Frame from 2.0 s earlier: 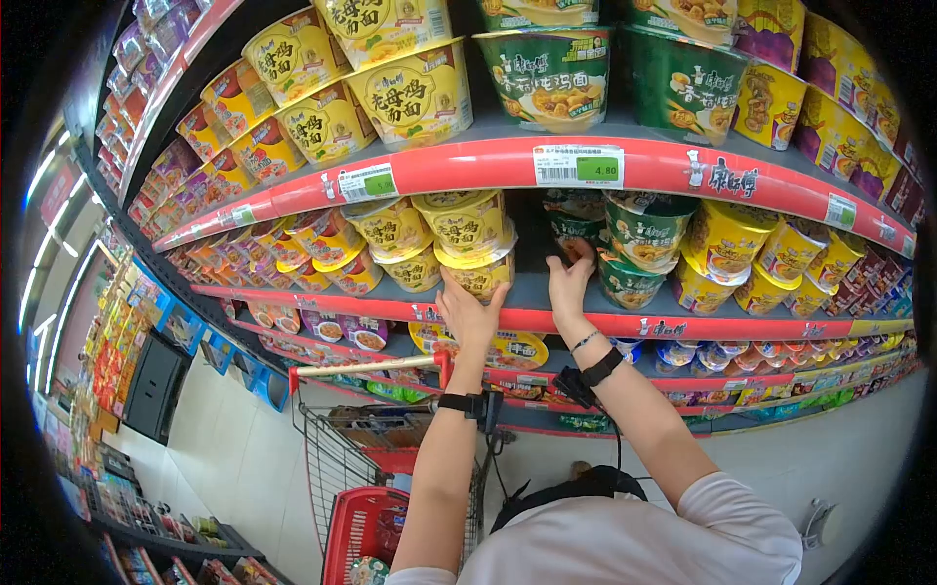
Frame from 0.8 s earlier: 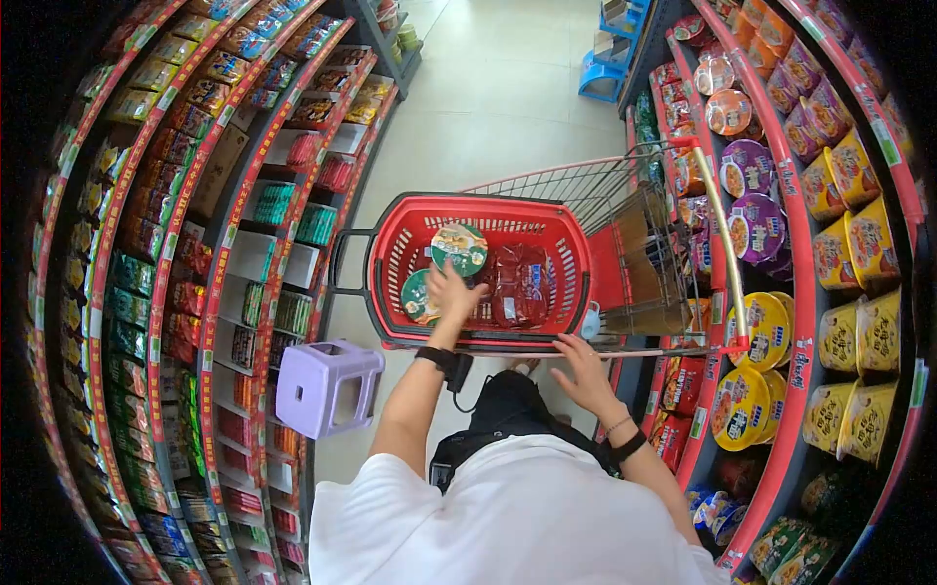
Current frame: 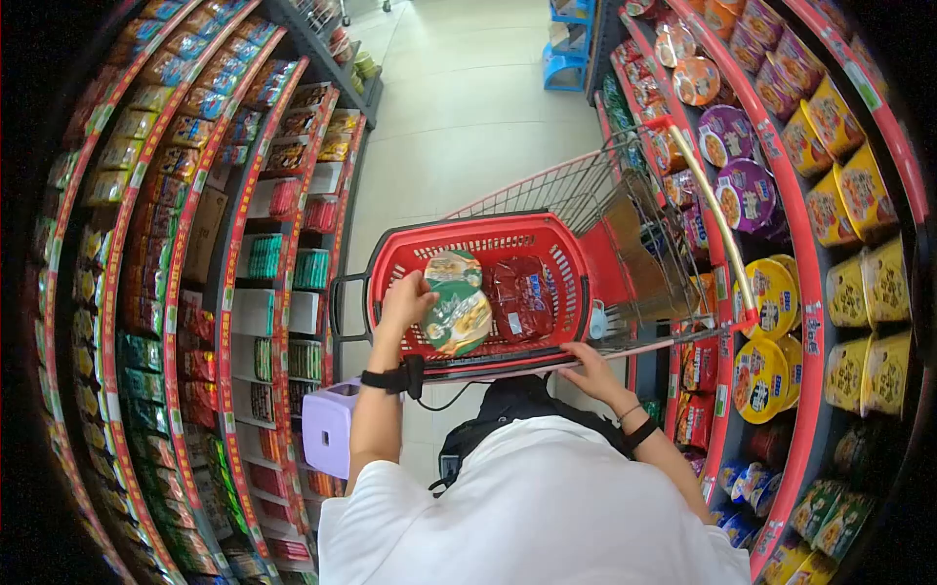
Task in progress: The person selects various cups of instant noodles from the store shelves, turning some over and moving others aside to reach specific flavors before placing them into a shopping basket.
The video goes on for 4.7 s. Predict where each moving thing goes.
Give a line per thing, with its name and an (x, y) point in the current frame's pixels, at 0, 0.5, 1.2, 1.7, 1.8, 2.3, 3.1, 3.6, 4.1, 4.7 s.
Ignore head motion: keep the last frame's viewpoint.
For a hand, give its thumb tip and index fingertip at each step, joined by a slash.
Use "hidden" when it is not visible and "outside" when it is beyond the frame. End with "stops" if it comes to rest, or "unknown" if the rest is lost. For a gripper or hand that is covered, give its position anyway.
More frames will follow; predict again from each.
green instant noodle cup: (458, 320) (695, 349) (788, 454) (852, 463) (852, 463) (850, 458) (846, 455) stops
left hand: (435, 296)/(424, 291) (669, 278)/(655, 290) (767, 458)/(784, 408) (815, 474)/(854, 426) (816, 473)/(856, 422) (821, 466)/(861, 418) (816, 462)/(850, 414) (825, 421)/(848, 405) (821, 442)/(854, 404) (813, 453)/(850, 408)
right hand: (560, 374)/(562, 347) (674, 411)/(718, 349) (761, 504)/(776, 450) (810, 495)/(829, 498) (811, 490)/(829, 493) (814, 474)/(830, 481) (816, 479)/(824, 494) (822, 457)/(832, 484) (824, 450)/(833, 482) (818, 473)/(828, 490)

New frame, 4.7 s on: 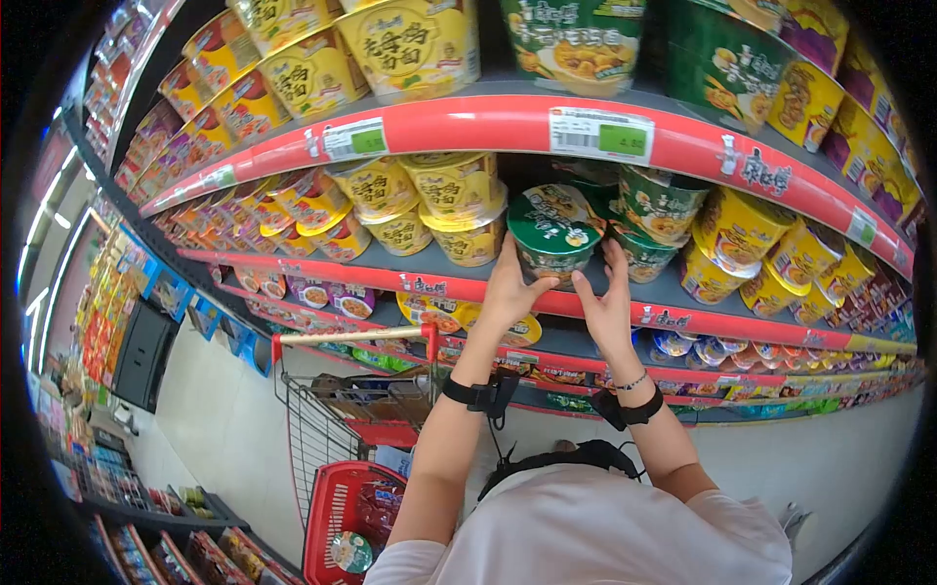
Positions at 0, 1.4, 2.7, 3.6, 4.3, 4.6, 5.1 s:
green instant noodle cup: (351, 551) (351, 551) (331, 563) (333, 534) (419, 398) (517, 318) (564, 219)
left hand: (554, 281)/(513, 226) (557, 273)/(517, 224) (373, 543)/(359, 549) (333, 537)/(336, 533) (423, 433)/(394, 399) (541, 392)/(483, 330) (569, 284)/(517, 216)
right hand: (576, 274)/(613, 241) (624, 270)/(690, 250) (409, 522)/(386, 512) (405, 508)/(395, 495) (448, 422)/(471, 360) (526, 396)/(591, 318) (584, 299)/(630, 244)

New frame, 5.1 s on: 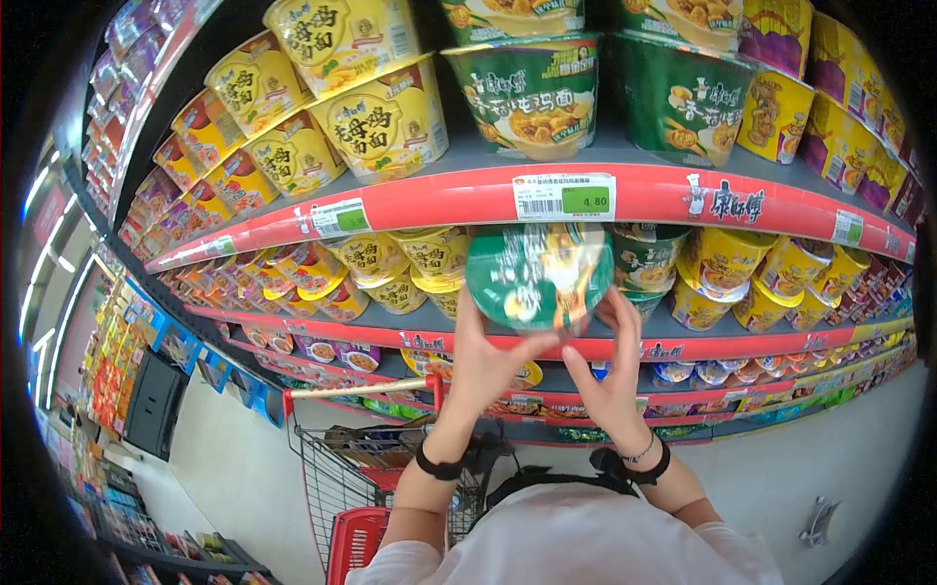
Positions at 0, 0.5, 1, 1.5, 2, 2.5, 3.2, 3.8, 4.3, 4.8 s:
green instant noodle cup: (539, 278) (524, 250) (530, 256) (533, 258) (532, 250) stops
pale yellow chicken noodle cup: (433, 250) (433, 250) (433, 250) (433, 250) (433, 250) (433, 250) (433, 250) (433, 250) (437, 257) (393, 357)
wire shopping cart with red trim: (378, 480) (378, 480) (378, 480) (378, 480) (378, 480) (382, 485) (364, 479) (331, 458) stops
left hand: (551, 338)/(497, 277) (535, 277)/(487, 232) (544, 285)/(483, 242) (550, 284)/(485, 242) (459, 404)/(422, 382) (469, 522)/(443, 509) (422, 507)/(418, 509) (392, 493)/(372, 492) (384, 482)/(353, 473) (353, 417)/(312, 352)
right hand: (566, 350)/(607, 292) (549, 311)/(575, 261) (537, 324)/(576, 272) (545, 329)/(572, 274) (520, 395)/(519, 367) (484, 478)/(473, 464) (418, 468)/(409, 452) (429, 292)/(464, 261) (417, 281)/(478, 245) (373, 412)/(414, 336)

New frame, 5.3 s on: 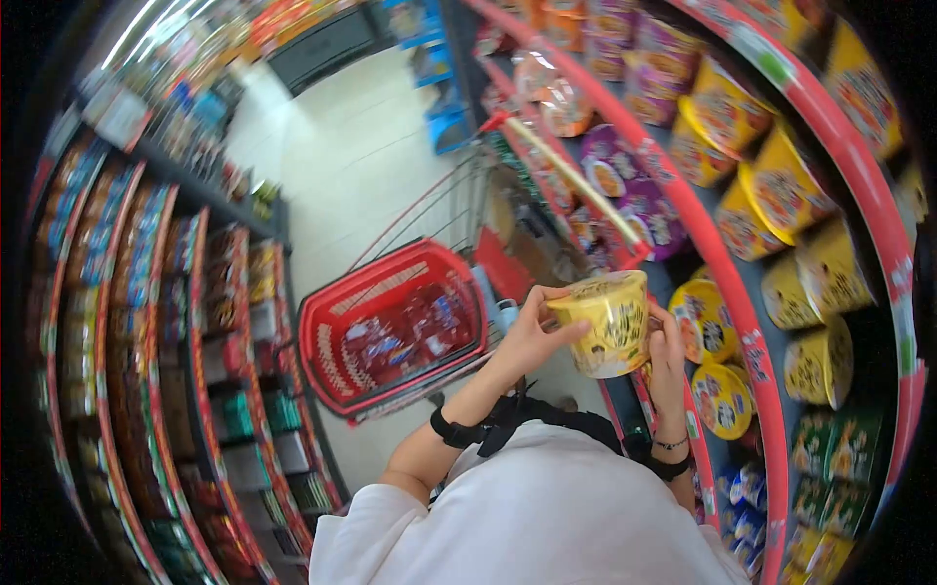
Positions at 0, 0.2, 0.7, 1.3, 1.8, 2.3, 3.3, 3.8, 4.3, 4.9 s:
pale yellow chicken noodle cup: (605, 323) (502, 317) (425, 327) stops
pale yellow chicken noodle cup: (818, 366) (818, 366) (818, 366) (818, 366) (825, 376) (823, 376) (448, 325) (379, 358) stops
pale yellow chicken noodle cup: (839, 268) (839, 268) (839, 268) (839, 268) (839, 268) (839, 268) (839, 268) (839, 268) (839, 268) (816, 326)
left hand: (584, 327)/(565, 296) (493, 345)/(464, 310) (478, 306)/(474, 294) (728, 394)/(741, 380) (738, 373)/(751, 353) (777, 352)/(804, 319) (450, 356)/(405, 311) (401, 342)/(385, 327) (616, 325)/(631, 292) (742, 367)/(761, 262)
right hand: (660, 329)/(649, 306) (536, 327)/(539, 307) (501, 346)/(505, 314) (810, 405)/(834, 408) (813, 389)/(830, 393) (818, 394)/(829, 397) (473, 361)/(474, 319) (428, 361)/(425, 334) (802, 312)/(838, 331) (797, 368)/(860, 358)

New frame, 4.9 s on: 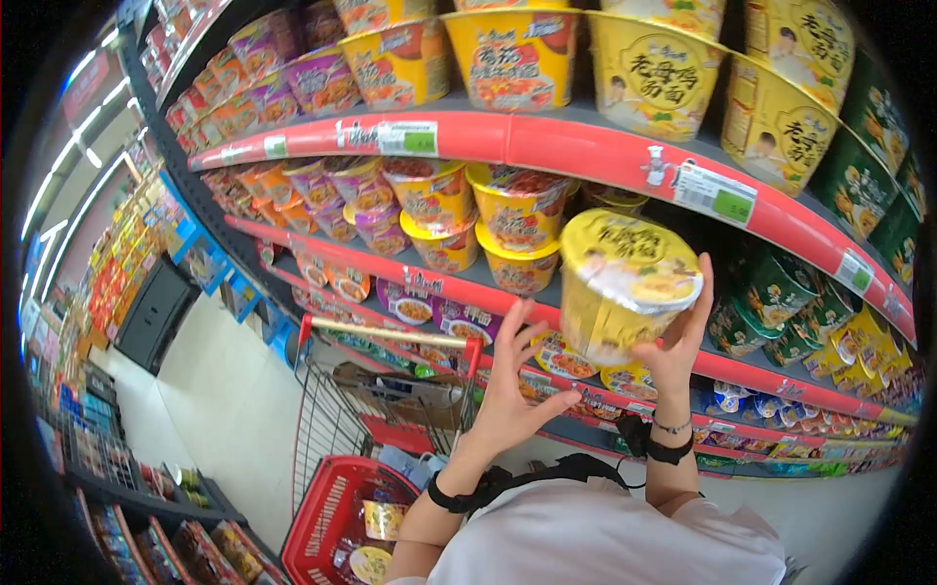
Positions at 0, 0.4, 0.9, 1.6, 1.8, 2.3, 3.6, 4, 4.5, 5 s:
pale yellow chicken noodle cup: (622, 287) (432, 390) (343, 503) stops
pale yellow chicken noodle cup: (604, 267) (604, 267) (604, 267) (604, 267) (604, 267) (620, 275) (356, 528) (380, 502) stops
left hand: (577, 390)/(521, 306) (394, 409)/(376, 389) (359, 523)/(334, 526) (490, 407)/(487, 381) (567, 358)/(561, 317) (581, 352)/(554, 290) (371, 539)/(330, 528) (393, 509)/(356, 493) (398, 468)/(374, 459) (502, 392)/(489, 353)
right hand: (624, 344)/(692, 254) (460, 385)/(443, 350) (358, 518)/(346, 497) (585, 337)/(600, 319) (621, 295)/(661, 256) (650, 306)/(672, 275) (389, 528)/(383, 510) (420, 489)/(415, 470) (529, 332)/(521, 318) (609, 207)/(626, 188)

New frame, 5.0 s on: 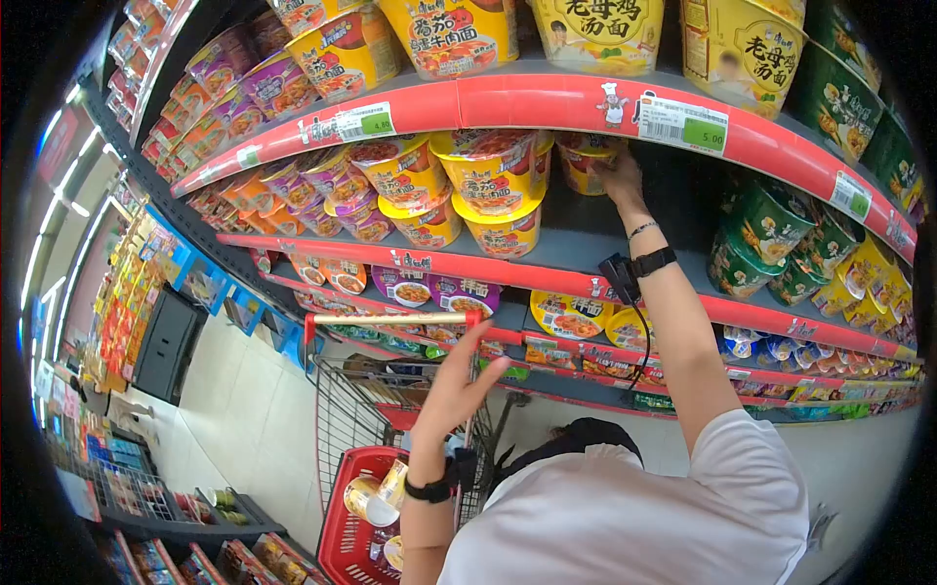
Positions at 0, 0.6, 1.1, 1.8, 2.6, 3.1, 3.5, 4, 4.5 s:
orange-yellow tomato noodle cup: (589, 164) (595, 296) (395, 404) (370, 555) (363, 537) stops
orange-yellow tomato noodle cup: (489, 168) (489, 168) (489, 168) (489, 168) (489, 168) (491, 167) (518, 213) (363, 399) (372, 543)
left hand: (498, 360)/(481, 322) (586, 343)/(529, 262) (392, 429)/(332, 394) (355, 555)/(362, 556) (333, 398)/(308, 390) (481, 196)/(434, 172) (512, 275)/(436, 230) (325, 431)/(320, 407) (396, 558)/(353, 557)
right hand: (587, 160)/(603, 139) (660, 270)/(634, 254) (436, 367)/(434, 375) (238, 556)/(338, 541) outside/(543, 512) (557, 179)/(549, 159) (598, 221)/(568, 195) (415, 345)/(377, 359) (388, 529)/(374, 516)

